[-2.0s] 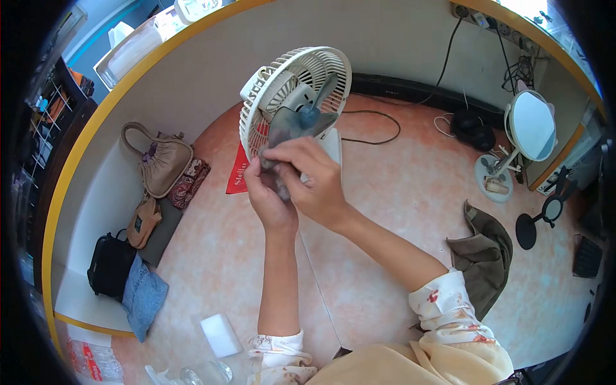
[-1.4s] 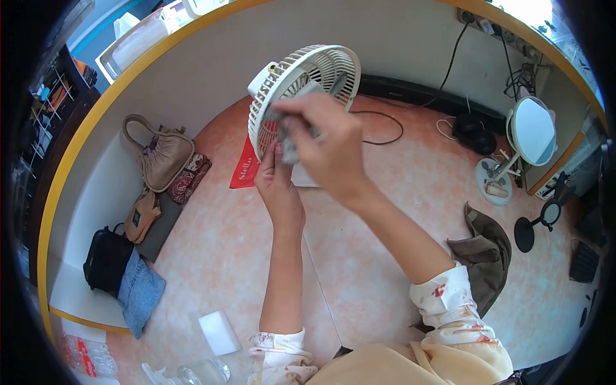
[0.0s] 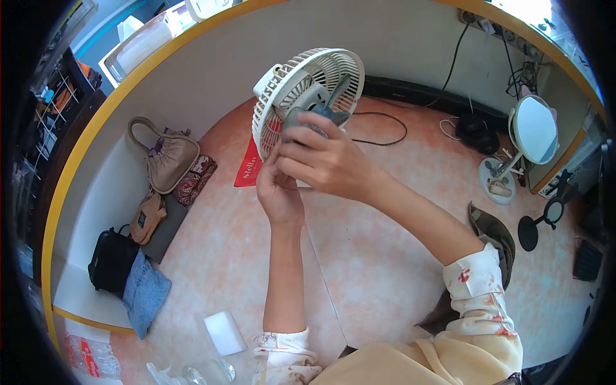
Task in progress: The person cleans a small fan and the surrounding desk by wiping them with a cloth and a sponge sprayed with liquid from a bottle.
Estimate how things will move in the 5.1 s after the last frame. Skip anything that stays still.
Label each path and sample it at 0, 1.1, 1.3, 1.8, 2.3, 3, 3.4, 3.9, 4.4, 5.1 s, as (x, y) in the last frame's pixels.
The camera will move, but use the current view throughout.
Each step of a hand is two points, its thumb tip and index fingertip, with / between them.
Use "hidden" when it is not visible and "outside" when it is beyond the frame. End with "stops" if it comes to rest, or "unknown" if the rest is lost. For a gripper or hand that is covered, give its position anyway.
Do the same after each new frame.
small white desk fan: (308, 111) (308, 109) (308, 111) (308, 113) (308, 113) (309, 113) (310, 115) (312, 123) stops
small dirty gray wipe: (292, 130) (292, 125) (309, 132) (282, 153) (302, 142) (306, 168) (366, 130) (363, 179) (388, 242) (262, 374)
left hand: (271, 158)/(281, 137) (282, 149)/(285, 136) (279, 150)/(284, 136) (259, 157)/(281, 141) (261, 157)/(281, 136) (262, 155)/(279, 135) (291, 152)/(279, 135) (375, 214)/(348, 184) (384, 265)/(368, 239) outside/(246, 374)
right hand: (293, 166)/(287, 161) (302, 127)/(300, 117) (319, 123)/(317, 116) (294, 162)/(284, 151) (315, 149)/(310, 133) (320, 178)/(311, 169) (374, 121)/(370, 106) (380, 161)/(374, 153) (405, 263)/(395, 239) (282, 340)/(277, 328)

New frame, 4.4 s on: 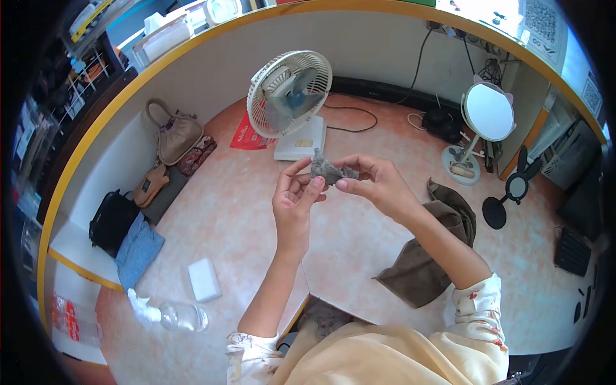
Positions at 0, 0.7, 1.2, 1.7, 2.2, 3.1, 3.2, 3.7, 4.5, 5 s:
small dirty gray wipe: (329, 171) (230, 299) (192, 361) stops
white sponge block: (204, 280) (204, 280) (202, 281) (216, 265) (256, 277) (215, 290) (228, 274) (218, 283) (221, 280) (224, 278)
left hand: (320, 177)/(313, 166) (213, 310)/(214, 300) (183, 361)/(175, 355) (211, 337)/(199, 327) (241, 291)/(229, 277) (198, 304)/(192, 291) (207, 295)/(202, 283) (200, 298)/(193, 285) (206, 294)/(202, 283) (209, 293)/(203, 281)
right hand: (340, 183)/(336, 170) (249, 264)/(248, 261) (211, 300)/(197, 285) (215, 278)/(208, 263) (249, 275)/(243, 256) (249, 294)/(232, 234) (260, 347)/(217, 301) (251, 290)/(231, 234) (254, 319)/(222, 269) (256, 309)/(229, 259)

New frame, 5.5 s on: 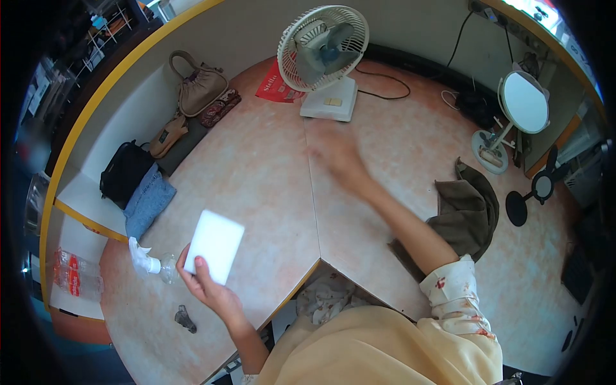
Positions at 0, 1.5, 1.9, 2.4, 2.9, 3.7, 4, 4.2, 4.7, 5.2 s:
white sponge block: (215, 246) (234, 288) (234, 288) (234, 286) (233, 287) (197, 336) (192, 342) (191, 345) stops
brown cloth: (462, 217) (405, 202) (391, 177) (390, 175) (349, 176) (351, 213) (336, 208) (284, 189) (252, 220) (304, 337)
left hand: (194, 259)/(191, 247) (219, 292)/(214, 286) (220, 292)/(215, 285) (220, 291)/(215, 284) (215, 291)/(211, 285) (184, 350)/(177, 341) (184, 352)/(178, 350) (184, 356)/(180, 354) stops
right hand: (307, 159)/(309, 137) (367, 140)/(358, 131) (345, 137)/(334, 130) (363, 122)/(365, 116) (289, 152)/(289, 141) (378, 136)/(382, 125) (325, 165)/(332, 141) (261, 153)/(262, 133) (221, 213)/(212, 209) (296, 329)/(290, 328)

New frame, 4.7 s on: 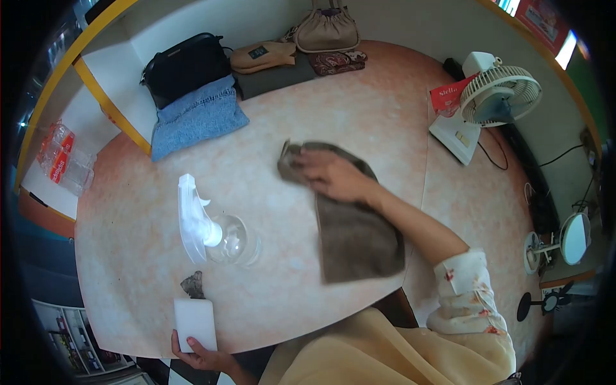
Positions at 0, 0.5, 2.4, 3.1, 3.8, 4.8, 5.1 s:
white sponge block: (195, 325) (190, 324) (192, 308) (201, 327) (184, 339) (141, 379) (135, 364)
brown cloth: (351, 217) (371, 367) (391, 343) (479, 268) (311, 317) outside outside
left hand: (184, 339)/(173, 332) (181, 339)/(171, 331) (185, 322)/(172, 318) (188, 342)/(179, 330) (181, 359)/(168, 346) outside (139, 378)/(137, 374)
right hand: (312, 186)/(301, 175) (374, 359)/(363, 355) (355, 315)/(346, 310) (510, 239)/(527, 225) (323, 328)/(305, 321) outside outside

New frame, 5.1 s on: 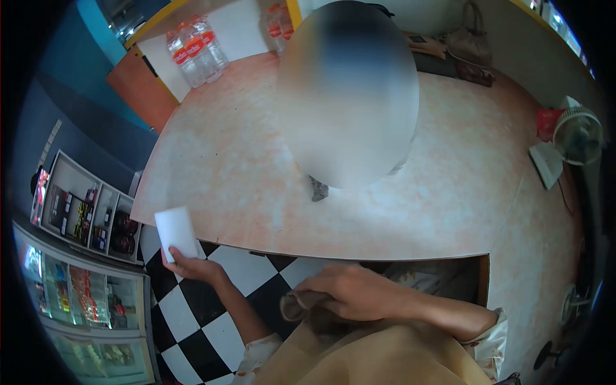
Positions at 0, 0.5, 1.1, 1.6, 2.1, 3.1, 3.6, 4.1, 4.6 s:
white sponge block: (176, 234) (188, 212) (196, 208) (178, 248) (180, 260) (461, 198) (455, 187) (452, 189) (452, 191)
brown cloth: (313, 310) (301, 104) (232, 134) (222, 215) (467, 277) (529, 299) (544, 309) (553, 324) (539, 341)
left hand: (170, 249)/(168, 247) (178, 224)/(173, 221) (186, 213)/(180, 214) (169, 263)/(169, 253) (169, 280)/(168, 261) (462, 187)/(459, 171) (454, 185)/(451, 165) (450, 184)/(445, 165) (451, 182)/(442, 164)
right hand: (328, 302)/(300, 290) (299, 73)/(315, 56) (219, 137)/(222, 116) (215, 230)/(200, 214) (467, 275)/(455, 244) (514, 314)/(528, 296) (533, 312)/(547, 301) (556, 329)/(566, 324) (548, 342)/(557, 333)

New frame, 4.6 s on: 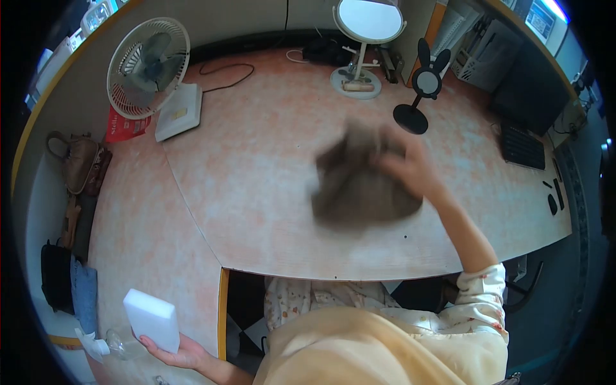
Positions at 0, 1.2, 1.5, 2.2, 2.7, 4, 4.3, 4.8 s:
small white desk fan: (156, 79) (156, 79) (156, 79) (156, 79) (156, 79) (154, 76) (154, 77) (156, 101)
white sponge block: (152, 320) (158, 320) (153, 316) (170, 301) (249, 169) (263, 103) (266, 104) (268, 103)
brown cloth: (364, 181) (289, 88) (232, 163) (375, 216) (452, 184) stops
red Stella packet: (125, 126) (125, 126) (125, 126) (125, 126) (125, 126) (125, 126) (125, 126) (124, 173)
left hand: (139, 340)/(133, 322) (145, 337)/(137, 326) (139, 332)/(134, 315) (149, 322)/(145, 302) (227, 173)/(213, 155) (194, 105)/(159, 106) (197, 106)/(160, 103) (214, 135)/(163, 132)
right hand: (374, 162)/(369, 136) (270, 81)/(274, 63) (235, 182)/(214, 173) (391, 244)/(370, 224) (448, 201)/(446, 171) (259, 106)/(264, 89) stops

